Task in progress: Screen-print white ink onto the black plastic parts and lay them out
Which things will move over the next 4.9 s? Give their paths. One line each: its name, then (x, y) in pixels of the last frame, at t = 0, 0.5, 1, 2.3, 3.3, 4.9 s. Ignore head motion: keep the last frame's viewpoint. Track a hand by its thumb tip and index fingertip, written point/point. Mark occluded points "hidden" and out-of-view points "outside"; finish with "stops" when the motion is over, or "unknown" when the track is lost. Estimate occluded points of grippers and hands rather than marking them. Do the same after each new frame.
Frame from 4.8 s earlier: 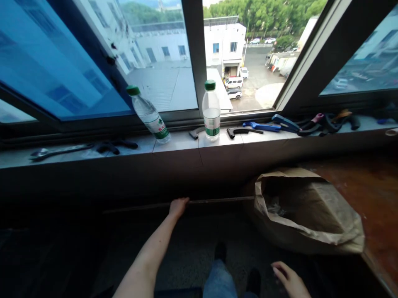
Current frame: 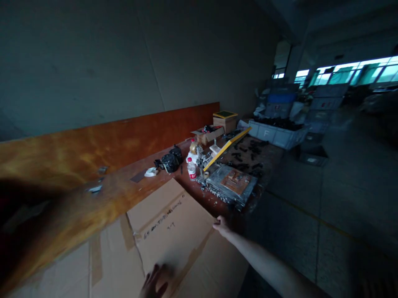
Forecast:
flattened cardboard box: (137, 255) (150, 218) (150, 218) hidden hidden hidden
bunch of black plastic parts: (247, 151) (247, 151) (247, 151) (242, 140) (235, 139) (237, 149)
right hand: (214, 226)/(214, 222) (235, 222)/(229, 217) (278, 178)/(274, 177) (250, 147)/(249, 147) (235, 133)/(235, 132) (237, 147)/(235, 147)

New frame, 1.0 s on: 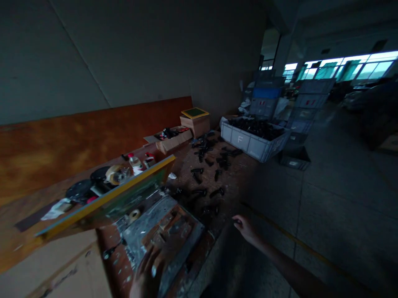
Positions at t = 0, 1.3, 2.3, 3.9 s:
bunch of black plastic parts: (210, 157) (210, 146) (206, 144) (200, 158)
left hand: (171, 251)/(171, 242) (219, 183)/(216, 179) (204, 141)/(201, 137) (224, 165)/(223, 164)
right hand: (236, 225)/(232, 220) (218, 160)/(217, 159) (207, 137)/(208, 135) (201, 160)/(199, 158)

